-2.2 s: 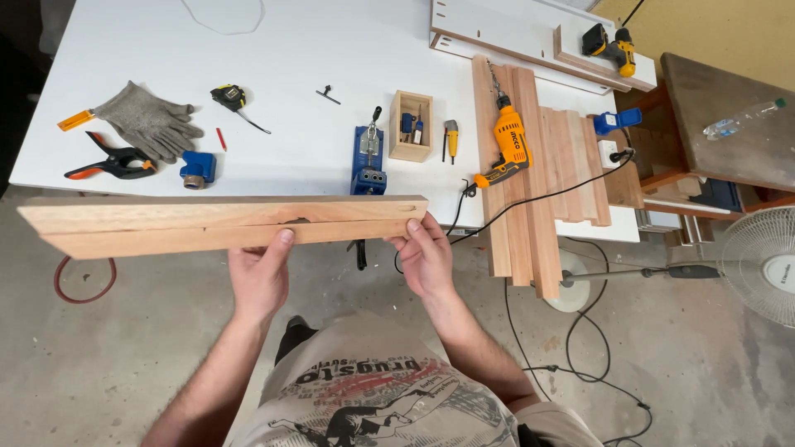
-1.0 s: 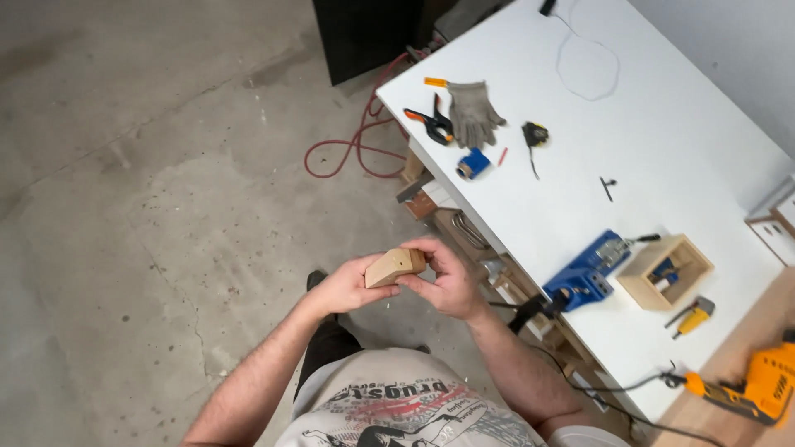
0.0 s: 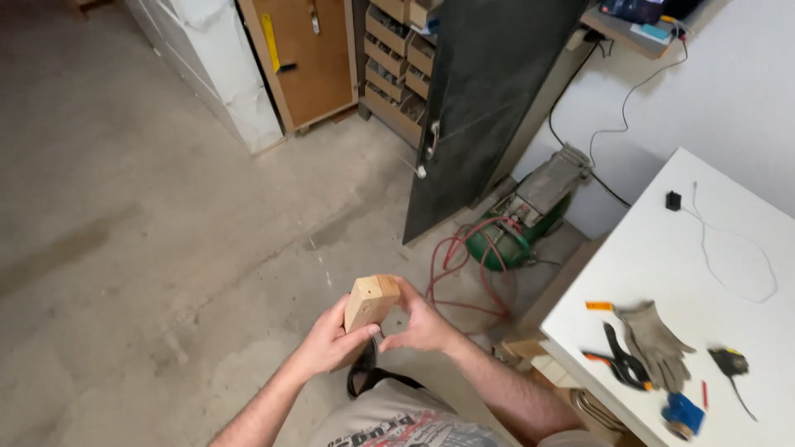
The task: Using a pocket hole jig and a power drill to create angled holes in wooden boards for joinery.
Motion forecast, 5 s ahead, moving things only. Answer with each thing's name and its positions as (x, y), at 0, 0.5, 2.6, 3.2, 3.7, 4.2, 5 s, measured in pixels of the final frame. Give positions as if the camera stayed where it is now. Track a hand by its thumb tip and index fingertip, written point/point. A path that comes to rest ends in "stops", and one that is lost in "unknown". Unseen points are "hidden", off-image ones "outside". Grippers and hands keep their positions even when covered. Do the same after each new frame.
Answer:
short wooden board with pocket hole: (366, 310) (350, 111) outside outside outside outside (324, 113)
wooden box of screws: hidden hidden outside outside outside outside (340, 47)
left hand: (375, 327)/(372, 302) (344, 89)/(361, 90) outside outside outside outside (299, 59)/(311, 40)
right hand: (380, 348)/(377, 283) (343, 155)/(347, 146) outside outside outside outside (309, 94)/(321, 105)

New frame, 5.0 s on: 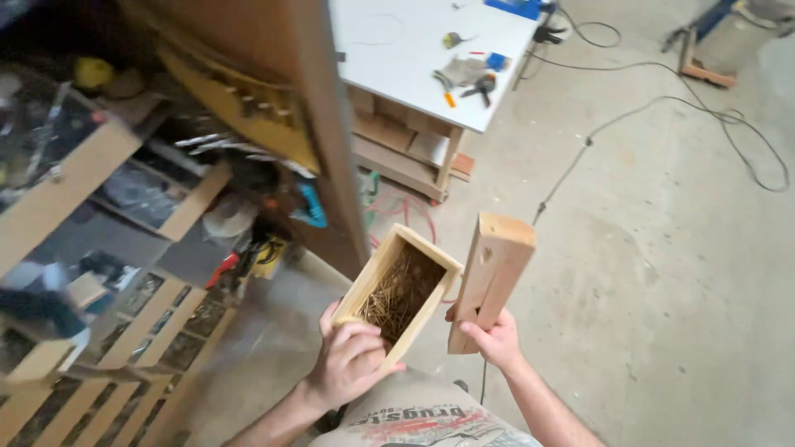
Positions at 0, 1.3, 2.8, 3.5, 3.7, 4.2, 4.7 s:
short wooden board with pocket hole: (488, 283) (595, 6) outside outside outside outside outside
wooden box of screws: (397, 294) (416, 41) (411, 64) stops
left hand: (409, 368)/(383, 356) (438, 62)/(430, 57) (439, 44)/(430, 50) (439, 43)/(434, 49) (449, 30)/(440, 38) (438, 38)/(436, 48) (428, 54)/(424, 60)
right hand: (463, 322)/(455, 311) (596, 21)/(595, 22) outside outside outside outside outside

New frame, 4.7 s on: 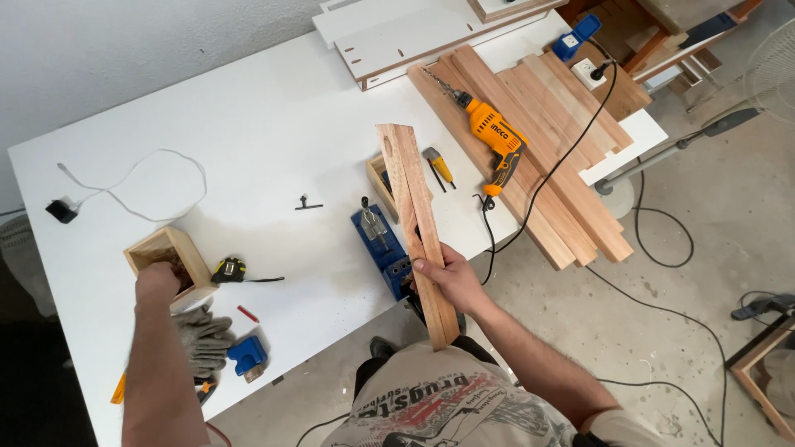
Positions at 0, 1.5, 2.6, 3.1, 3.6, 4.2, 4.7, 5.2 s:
short wooden board with pocket hole: (419, 233) (434, 227) (461, 228) (464, 227) (472, 226) (479, 222) (462, 260) (528, 304)
left hand: (172, 279)/(177, 277) (423, 204)/(419, 193) (452, 221)/(453, 213) (453, 224)/(455, 216) (463, 226)/(465, 222) (471, 220)/(470, 213) (487, 275)/(480, 218) (562, 323)/(531, 278)
right hand: (416, 263)/(416, 254) (434, 204)/(431, 200) (441, 142)/(466, 111) (450, 140)/(460, 138) (455, 124)/(468, 94) (496, 75)/(497, 80) (529, 184)/(530, 190) (567, 252)/(566, 249)

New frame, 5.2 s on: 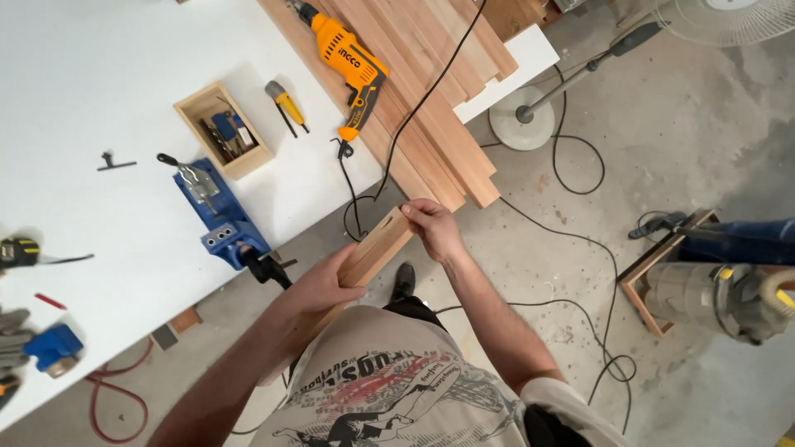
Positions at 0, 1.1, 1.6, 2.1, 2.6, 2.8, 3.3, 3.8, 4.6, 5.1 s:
short wooden board with pocket hole: (352, 273) (387, 266) (390, 259) (391, 256) stops
left hand: (372, 295)/(358, 242) (407, 283)/(384, 245) (406, 271)/(391, 234) (404, 271)/(392, 233) (406, 270)/(395, 232) stops
right hand: (403, 209)/(404, 206) (433, 203)/(426, 217) (440, 202)/(427, 218) (418, 217)/(440, 203) (425, 195)/(433, 197) (425, 198)/(432, 198) (426, 198)/(432, 199) (434, 198)/(435, 201) (434, 196)/(434, 201) (443, 191)/(435, 197)

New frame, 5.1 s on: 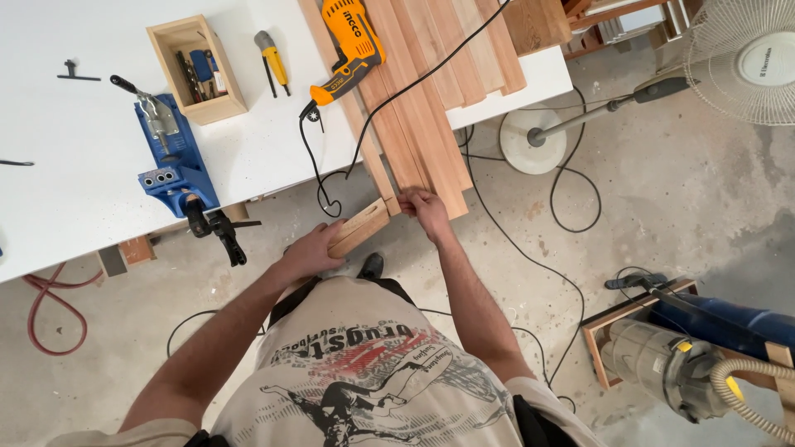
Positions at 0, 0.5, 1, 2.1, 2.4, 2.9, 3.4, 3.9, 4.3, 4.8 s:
short wooden board with pocket hole: (337, 246) (336, 245) (336, 245) (52, 208) (48, 174) (37, 169) stops
black and blue bar clamp: (217, 228) (217, 228) (217, 228) (217, 228) (217, 228) (221, 222) (221, 216) (205, 261) (20, 221) (3, 145)
blue pocket hole jig: (174, 154) (174, 154) (174, 154) (174, 154) (174, 154) (174, 154) (168, 148) (160, 150) (160, 150) (160, 167)
long wooden plank: (349, 103) (348, 102) (348, 100) (353, 85) stops
left hand: (346, 264)/(348, 220) (345, 263)/(346, 220) (346, 264)/(347, 220) (60, 179)/(14, 167) (59, 146)/(12, 129) (129, 205)/(122, 170) (162, 185)/(154, 168) (116, 232)/(129, 222) (35, 263)/(41, 262) (20, 189)/(5, 183)
right hand: (407, 192)/(397, 195) (407, 191)/(398, 197) (406, 193)/(398, 198) (172, 223)/(210, 188) (204, 216)/(221, 205) (189, 231)/(224, 226) (201, 234)/(227, 227) (199, 282)/(191, 253) (59, 214)/(68, 204) (128, 200)/(169, 179)

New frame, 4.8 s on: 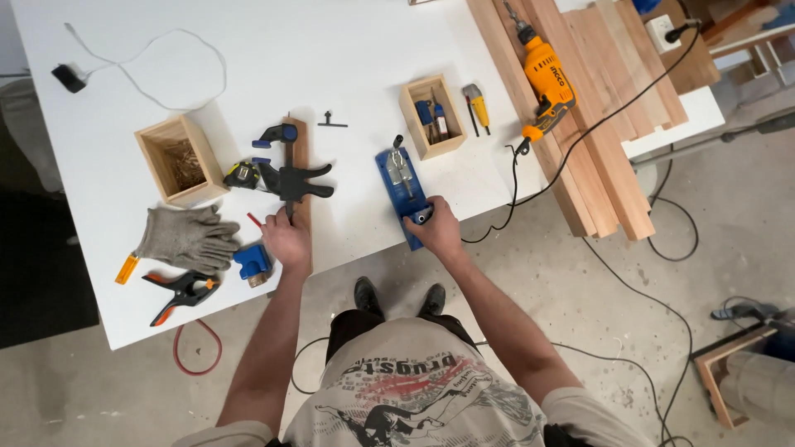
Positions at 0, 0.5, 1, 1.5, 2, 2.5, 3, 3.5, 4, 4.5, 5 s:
blue pocket hole jig: (406, 195) (432, 253) (462, 268) (465, 270) (448, 289) (434, 268) (466, 265) (444, 262) (420, 276) (430, 277) (426, 274)
left hand: (293, 216)/(285, 210) (322, 215)/(296, 204) (502, 271)/(444, 247) (491, 286)/(458, 251) (471, 336)/(460, 252) (450, 278)/(430, 250) (490, 314)/(460, 247) (469, 271)/(430, 237) (444, 278)/(429, 266) (456, 283)/(437, 263) (453, 279)/(436, 262)
right hand: (404, 221)/(429, 204) (467, 257)/(462, 248) (604, 256)/(606, 233) (587, 284)/(566, 281) (556, 352)/(541, 360) (530, 310)/(523, 334) (476, 364)/(494, 285) (545, 273)/(530, 272) (524, 307)/(519, 328) (531, 312)/(514, 340) (518, 309)/(513, 313)

